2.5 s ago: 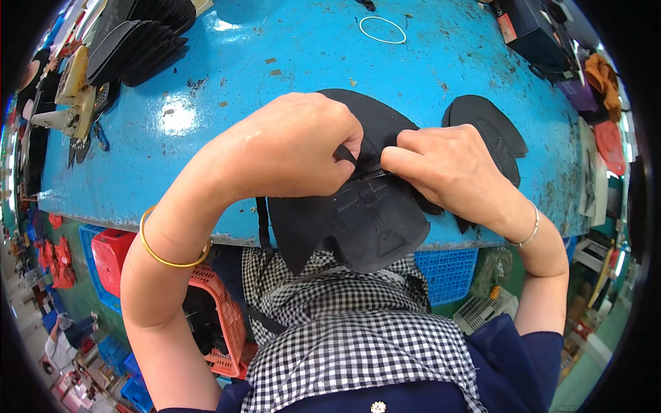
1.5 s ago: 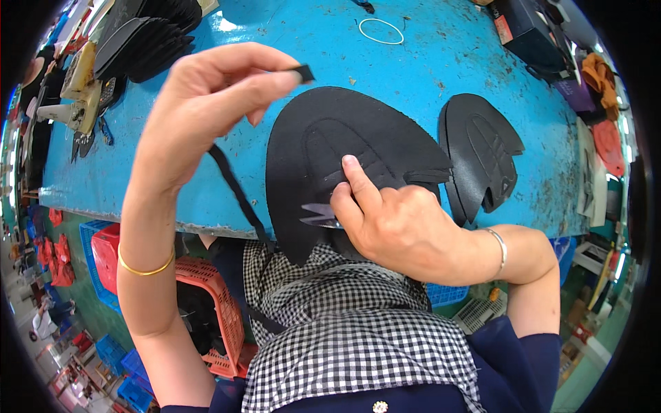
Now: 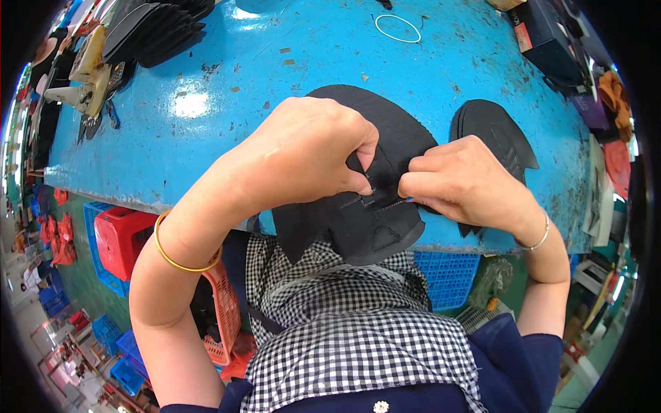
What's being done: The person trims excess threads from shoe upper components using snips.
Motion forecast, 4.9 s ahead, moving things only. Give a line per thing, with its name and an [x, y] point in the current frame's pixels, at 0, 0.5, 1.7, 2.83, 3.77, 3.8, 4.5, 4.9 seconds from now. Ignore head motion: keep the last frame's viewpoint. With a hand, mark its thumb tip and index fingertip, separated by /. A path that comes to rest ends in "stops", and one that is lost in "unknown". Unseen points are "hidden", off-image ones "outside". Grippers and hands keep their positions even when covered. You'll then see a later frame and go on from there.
blue-handled thread snips: [407, 199] [380, 161] hidden [412, 194] [355, 218] [347, 218] [373, 166] [393, 183]
black fabric strap: [357, 165] [338, 142] [228, 172] [343, 146] [322, 123] [322, 120] [256, 194] [256, 194]
black shoe upper: [367, 181] [355, 177] [402, 119] [494, 150] stops
black shoe upper: hidden hidden [331, 189] [366, 182] [352, 176] stops
left hand: [359, 182]/[348, 157] [340, 156]/[336, 142] [281, 100]/[288, 88] [349, 163]/[339, 148] [342, 140]/[331, 136] [340, 135]/[330, 132] [354, 241]/[381, 200] [350, 245]/[385, 210]
right hand: [413, 192]/[414, 182] [397, 166]/[402, 156] [444, 157]/[441, 123] [419, 199]/[421, 190] [381, 216]/[386, 197] [381, 218]/[381, 200] [370, 174]/[376, 162] [390, 196]/[384, 179]

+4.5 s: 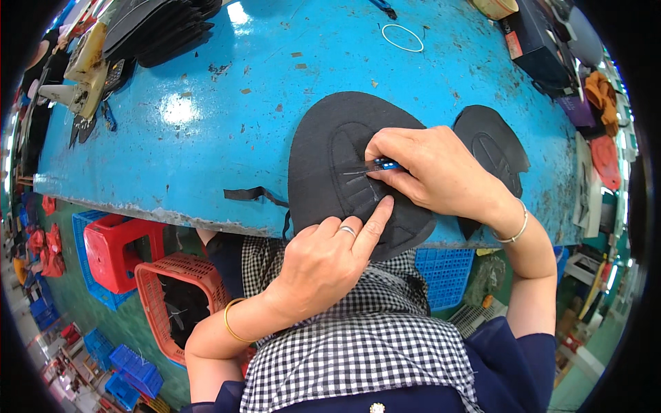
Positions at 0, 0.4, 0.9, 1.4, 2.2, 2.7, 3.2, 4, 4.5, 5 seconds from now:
blue-handled thread snips: [380, 165] [399, 181] [397, 179] [393, 165] [398, 129] [401, 122] [356, 225] [511, 203] [550, 196] [504, 172]
black fabric strap: [263, 194] [263, 194] [263, 194] [263, 194] [263, 194] [263, 194] [310, 286] [325, 335] [278, 311] [379, 197]
black shoe upper: [356, 176] [360, 177] [359, 176] [359, 177] [361, 175] [361, 172] [359, 172] [461, 121] [490, 148] [490, 148]
black shoe upper: hidden hidden hidden hidden hidden hidden hidden [359, 163] [359, 163] [367, 179]
left hand: [360, 239]/[387, 197] [356, 243]/[391, 207] [356, 243]/[395, 212] [358, 239]/[382, 201] [357, 231]/[381, 201] [344, 230]/[357, 214] [330, 297]/[317, 295] [319, 335]/[316, 332] [275, 318]/[271, 317] [367, 191]/[359, 177]
right hand: [377, 173]/[383, 161] [396, 194]/[390, 177] [392, 190]/[385, 178] [382, 179]/[379, 171] [379, 141]/[381, 129] [387, 129]/[388, 122] [361, 222]/[370, 202] [502, 148]/[487, 152] [551, 184]/[545, 170] [496, 176]/[489, 160]

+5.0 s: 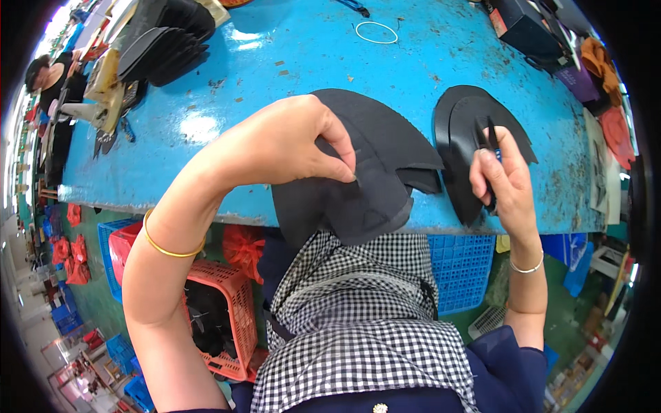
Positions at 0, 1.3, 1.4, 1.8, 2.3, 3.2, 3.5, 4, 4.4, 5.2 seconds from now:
blue-handled thread snips: [492, 148] [376, 175] [370, 161] [376, 164] [390, 169] [537, 165] [561, 166] [385, 200] [367, 168] [361, 149]
black fabric strap: [356, 181] [337, 144] [338, 143] [337, 145] [330, 134] [314, 133] [341, 165] [341, 148] [340, 148] [338, 139]
black shoe upper: [356, 170] [357, 177] [358, 175] [356, 174] [356, 172] [499, 136] [481, 135] stops
black shoe upper: hidden hidden hidden hidden hidden [357, 154] [359, 167] [354, 171] [347, 168] [346, 165]
left hand: [342, 174]/[336, 163] [337, 158]/[333, 143] [337, 154]/[334, 140] [333, 153]/[334, 140] [332, 144]/[332, 135] [330, 149]/[329, 140] [338, 177]/[340, 170] [340, 160]/[336, 143] [337, 153]/[336, 139] [333, 146]/[337, 135]
right hand: [483, 152]/[474, 137] [397, 178]/[392, 167] [398, 165]/[389, 156] [386, 166]/[387, 148] [387, 172]/[391, 154] [552, 164]/[538, 145] [557, 168]/[553, 159] [403, 196]/[400, 187] [392, 164]/[385, 154] [364, 159]/[376, 141]

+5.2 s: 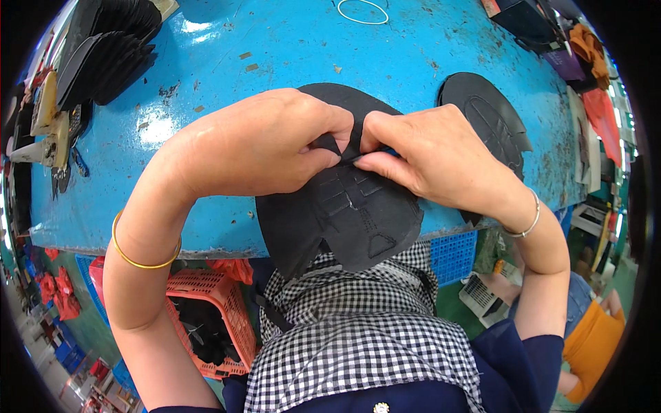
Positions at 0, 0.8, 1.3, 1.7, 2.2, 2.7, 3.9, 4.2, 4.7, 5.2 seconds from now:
blue-handled thread snips: [360, 158] [380, 183] [377, 170] [372, 134] [378, 130] [324, 228] [396, 212] [383, 188] [371, 156] [394, 228]
black fabric strap: [326, 144] [259, 232] [259, 232] [259, 232] [259, 232] [173, 245] [344, 180] [320, 150] [317, 148] [315, 138]
black shoe upper: [346, 181] [336, 178] [333, 176] [334, 175] [342, 185] [346, 186] [477, 123] stops
black shoe upper: hidden hidden hidden hidden hidden hidden [361, 184] [348, 182] [346, 184] [338, 182]
left hand: [327, 158]/[331, 144] [347, 255]/[341, 254] [347, 252]/[340, 256] [338, 231]/[335, 235] [337, 263]/[329, 271] [179, 234]/[171, 224] [343, 188]/[332, 172] [327, 167]/[321, 150] [323, 164]/[322, 149] [320, 156]/[314, 148]
right hand: [366, 170]/[378, 146] [378, 194]/[365, 175] [363, 190]/[364, 180] [353, 145]/[360, 138] [357, 142]/[366, 135] [350, 214]/[359, 204] [406, 204]/[410, 193] [397, 180]/[398, 171] [372, 172]/[384, 143] [402, 208]/[398, 197]

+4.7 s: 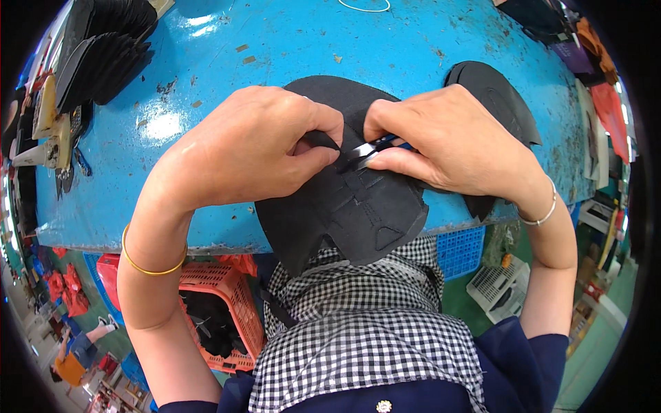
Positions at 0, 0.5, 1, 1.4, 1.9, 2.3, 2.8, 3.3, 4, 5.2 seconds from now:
blue-handled thread snips: [376, 148] [400, 224] [363, 251] [419, 146] [371, 171] [383, 177] [378, 172] [368, 176] [371, 142] [329, 230]
black fabric strap: [320, 139] [318, 129] [325, 130] [287, 199] hidden hidden hidden hidden hidden [305, 293]
black shoe upper: [349, 178] [339, 176] [345, 180] [340, 180] [331, 172] [333, 172] [331, 173] [330, 171] [335, 175] [343, 175]
left hand: [325, 156]/[324, 141] [322, 148]/[316, 139] [328, 143]/[322, 132] [313, 186]/[307, 180] [357, 261]/[350, 261] [355, 262]/[351, 260] [357, 262]/[353, 259] [357, 259]/[349, 258] [341, 245]/[340, 248] [301, 294]/[309, 289]
right hand: [377, 165]/[390, 134] [408, 203]/[403, 192] [394, 241]/[401, 238] [406, 155]/[404, 143] [375, 177]/[367, 160] [380, 193]/[374, 176] [375, 187]/[371, 173] [364, 187]/[362, 169] [347, 146]/[358, 134] [348, 226]/[343, 197]

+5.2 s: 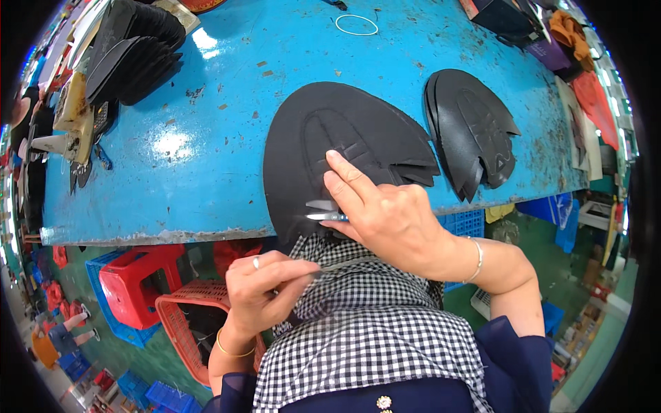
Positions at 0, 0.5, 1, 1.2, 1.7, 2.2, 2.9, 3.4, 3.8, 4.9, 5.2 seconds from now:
blue-handled thread snips: [330, 212] [435, 163] [509, 128] [415, 172] [373, 189] [370, 153] [375, 142] [375, 143] [352, 183] [377, 239] [503, 128]
black fabric strap: [310, 279] [260, 175] [330, 155] [336, 159] [328, 137] [328, 132] [314, 124] [306, 130] [325, 115] [327, 128] [272, 73]
black shoe upper: [341, 160] [454, 104] stops
black shoe upper: hidden [337, 159] [341, 158] [344, 158] [340, 159] [338, 159] [333, 154] [336, 159] [336, 158] [345, 164] [393, 106]
left hand: [306, 273]/[313, 264] [253, 174]/[250, 172] [334, 170]/[331, 162] [336, 172]/[337, 162] [330, 150]/[325, 133] [325, 140]/[326, 132] [324, 138]/[321, 133] [325, 141]/[322, 137] [323, 124]/[319, 125] [319, 124]/[313, 129] [263, 81]/[261, 76]
right hand: [348, 208]/[342, 182] [502, 123]/[484, 116] [505, 132]/[498, 119] [415, 171]/[416, 167] [386, 185]/[386, 176] [378, 162]/[378, 147] [374, 156]/[389, 133] [364, 154]/[379, 136] [368, 184]/[368, 161] [389, 221]/[389, 211] [473, 139]/[471, 144]

